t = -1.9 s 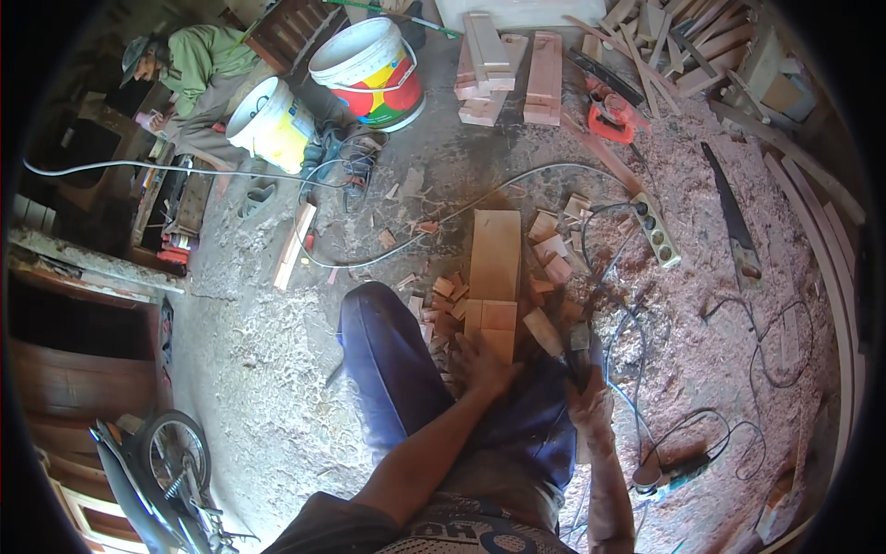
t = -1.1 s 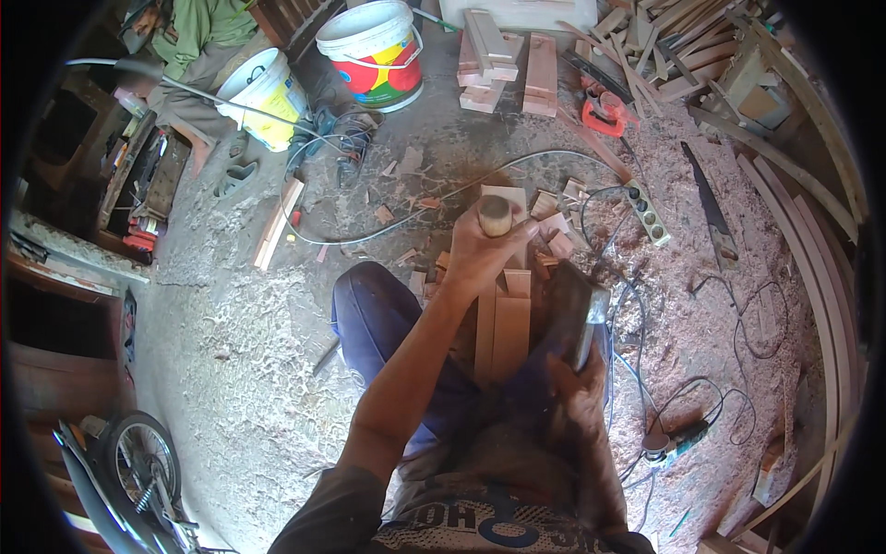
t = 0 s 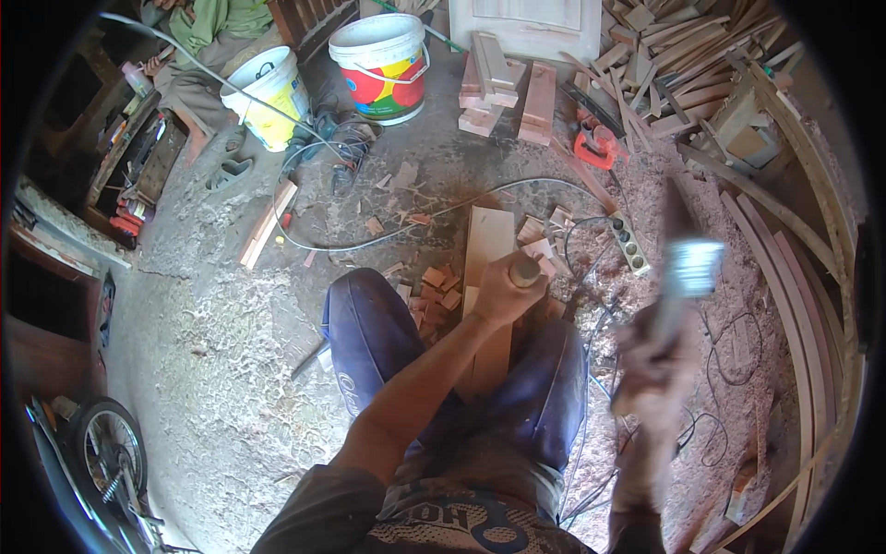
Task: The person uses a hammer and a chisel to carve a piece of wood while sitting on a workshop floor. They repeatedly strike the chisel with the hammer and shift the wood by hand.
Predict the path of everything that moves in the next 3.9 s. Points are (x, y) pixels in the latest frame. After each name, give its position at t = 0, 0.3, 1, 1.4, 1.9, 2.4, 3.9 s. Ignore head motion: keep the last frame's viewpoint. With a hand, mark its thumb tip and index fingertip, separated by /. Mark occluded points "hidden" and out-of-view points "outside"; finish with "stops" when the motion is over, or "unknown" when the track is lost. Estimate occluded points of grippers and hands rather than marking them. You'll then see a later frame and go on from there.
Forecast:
hatchet-style hammer with wooden handle: (676, 302) (726, 258) (600, 303) (823, 281) (570, 313) (573, 321) (600, 304)
chisel with wooden handle: (521, 273) (523, 273) (501, 266) (517, 271) (465, 262) (487, 270) (508, 225)
left hand: (543, 274)/(533, 277) (551, 279)/(540, 274) (529, 274)/(518, 275) (541, 274)/(533, 275) (494, 269)/(483, 269) (512, 277)/(502, 277) (531, 233)/(515, 208)
right hand: (632, 340)/(660, 296) (643, 303)/(645, 275) (567, 345)/(581, 307) unknown

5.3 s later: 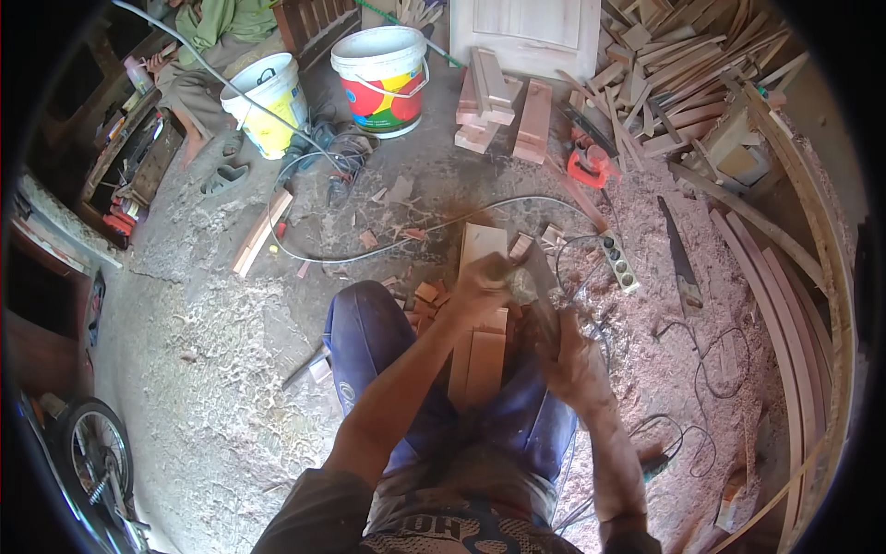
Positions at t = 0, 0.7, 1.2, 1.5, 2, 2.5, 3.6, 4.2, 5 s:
hatchet-style hammer with wooden handle: (545, 316) (572, 320) (550, 290) (576, 323) (559, 318) (528, 285) (563, 313) (566, 342) (543, 358)
chisel with wooden handle: (498, 274) (506, 271) (483, 263) (469, 258) (490, 262) (485, 273) (485, 271) (532, 319) (511, 338)
left hand: (511, 276)/(506, 266) (532, 278)/(520, 276) (537, 283)/(529, 275) (496, 267)/(485, 265) (514, 271)/(504, 268) (508, 270)/(498, 267) (516, 279)/(509, 268) (473, 278)/(469, 267) (470, 330)/(452, 308)
right hand: (546, 346)/(561, 316) (552, 357)/(569, 323) (561, 327)/(574, 300) (555, 354)/(571, 328) (538, 351)/(551, 326) (542, 320)/(551, 292) (569, 346)/(580, 322) (554, 361)/(570, 343) (546, 378)/(549, 376)

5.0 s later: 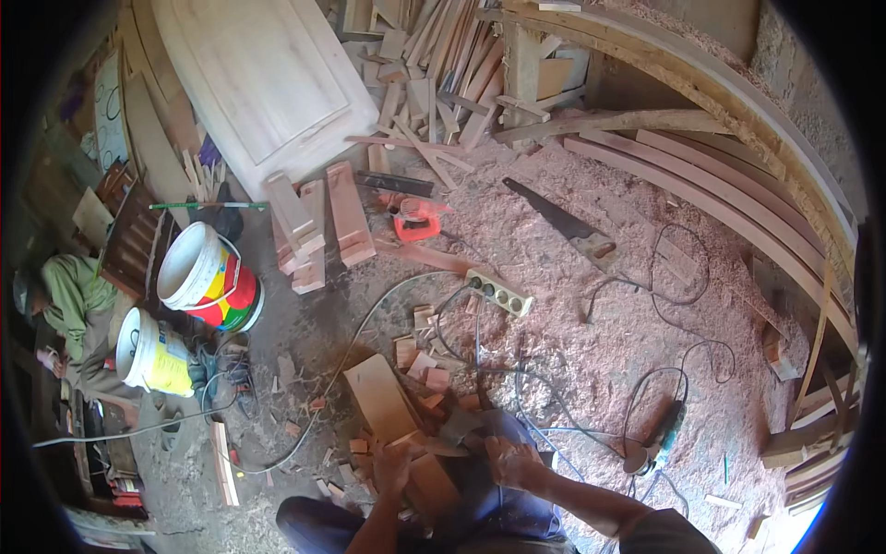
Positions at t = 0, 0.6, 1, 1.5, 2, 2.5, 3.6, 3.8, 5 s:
hatchet-style hammer with wooden handle: (478, 440) (479, 442) (492, 446) (499, 440) (494, 441) (500, 432) (458, 421) (455, 421) (501, 443)
chisel with wooden handle: (438, 446) (448, 455) (459, 456) (468, 451) (461, 450) (469, 440) (401, 421) (368, 408) (371, 380)
short notched wooden board: (425, 481) (408, 493) (385, 477) (403, 459) (410, 477) (408, 463) (418, 455) stops
left hand: (412, 448)/(387, 438) (408, 497)/(399, 489) (402, 476)/(365, 476) (422, 461)/(389, 458) (424, 476)/(393, 477) (421, 456)/(400, 466) (395, 412)/(396, 396) (371, 398)/(354, 380) (400, 377)/(382, 370)
right hand: (492, 455)/(494, 450) (499, 464)/(498, 457) (504, 465)/(508, 450) (512, 459)/(514, 442) (507, 460)/(510, 443) (505, 452)/(512, 431) (451, 451)/(451, 416) (453, 445)/(457, 406) (506, 463)/(511, 431)

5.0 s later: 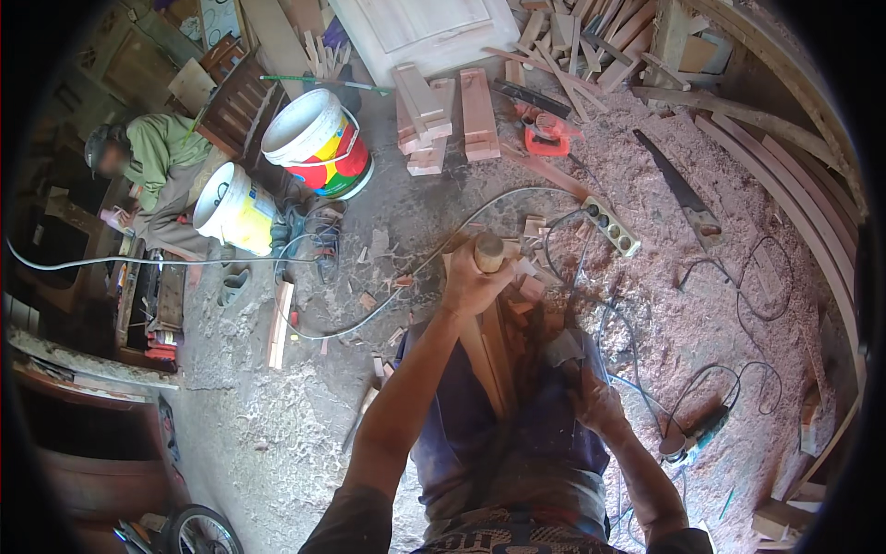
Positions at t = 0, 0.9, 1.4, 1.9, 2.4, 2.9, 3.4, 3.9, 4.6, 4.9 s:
hatchet-style hammer with wooden handle: (573, 371) (573, 371) (573, 370) (573, 370) (574, 372) (593, 339) (519, 275) (505, 282) (534, 311) (561, 311)
chisel with wooden handle: (489, 256) (484, 258) (487, 257) (488, 257) (498, 260) (501, 259) (476, 276) (472, 270) (467, 262) (481, 260)
left hand: (519, 261)/(502, 250) (511, 262)/(497, 247) (514, 262)/(501, 255) (515, 262)/(501, 258) (518, 263)/(510, 251) (519, 263)/(511, 250) (508, 276)/(503, 255) (495, 282)/(489, 259) (495, 268)/(488, 247) (504, 266)/(499, 252)
right hand: (570, 394)/(586, 363) (572, 392)/(585, 376) (571, 391)/(585, 375) (571, 392)/(585, 377) (571, 393)/(589, 360) (572, 360)/(581, 336) (548, 306)/(540, 259) (527, 312)/(520, 262) (544, 339)/(548, 297) (560, 343)/(567, 295)

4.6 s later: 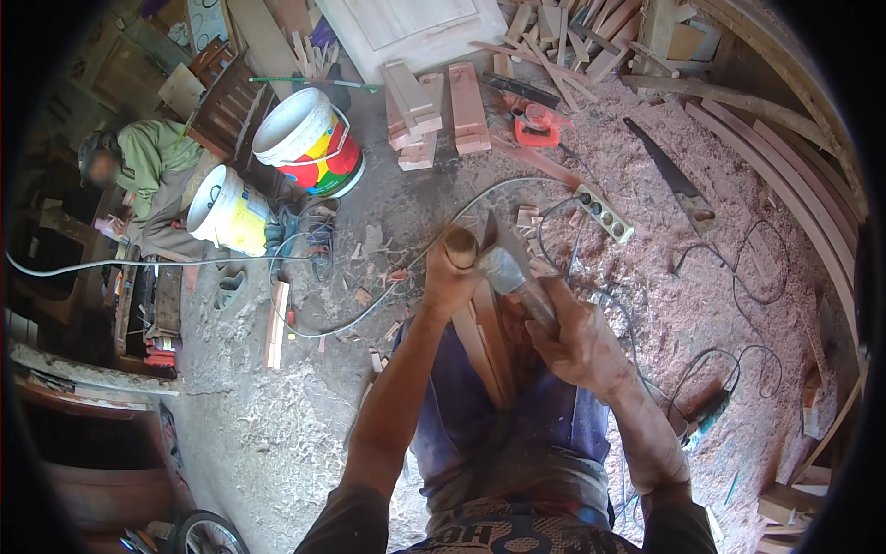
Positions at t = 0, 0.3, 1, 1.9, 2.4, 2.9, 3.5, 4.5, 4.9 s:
hatchet-style hammer with wooden handle: (529, 296) (556, 296) (560, 303) (516, 272) (505, 282) (512, 293) (550, 281) (484, 250) (529, 287)
chisel with wooden handle: (461, 252) (475, 249) (475, 240) hidden hidden hidden (477, 251) (462, 268) (467, 269)
left hand: (489, 257)/(481, 236) (497, 254)/(493, 241) (496, 245)/(488, 244) (508, 268)/(502, 247) (498, 280)/(495, 259) (497, 292)/(493, 267) (498, 257)/(491, 249) (490, 267)/(484, 252) (499, 277)/(494, 259)
right hand: (540, 324)/(543, 282) (556, 328)/(562, 279) (560, 334)/(566, 297) (542, 293)/(535, 258) (533, 304)/(519, 264) (540, 314)/(533, 282) (553, 312)/(561, 265) (525, 282)/(513, 238) (549, 318)/(551, 272)

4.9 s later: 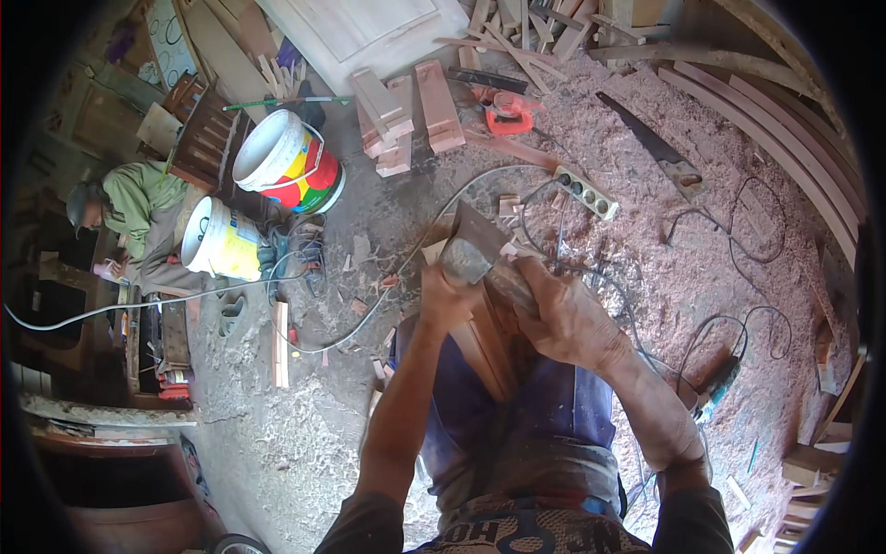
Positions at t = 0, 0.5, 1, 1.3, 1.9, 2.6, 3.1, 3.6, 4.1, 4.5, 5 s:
hatchet-style hammer with wooden handle: (504, 280) (529, 292) (479, 283) (456, 279) (491, 312) (522, 273) (454, 278) (453, 275) (495, 269) (469, 293) (456, 295)
left hand: (479, 273)/(472, 255) (475, 271)/(468, 266) (481, 285)/(473, 270) (478, 290)/(470, 273) (481, 308)/(477, 288) (475, 262)/(467, 255) (464, 278)/(455, 262) (457, 281)/(451, 266) (473, 270)/(467, 254) (470, 290)/(461, 273) (454, 292)/(450, 284)
right hand: (528, 309)/(524, 263) (541, 321)/(542, 282) (513, 307)/(503, 273) (503, 302)/(487, 264) (521, 315)/(507, 290) (544, 300)/(539, 264) (489, 298)/(484, 276) (490, 295)/(486, 265) (512, 291)/(512, 259) (499, 307)/(495, 289) (495, 307)/(476, 283)

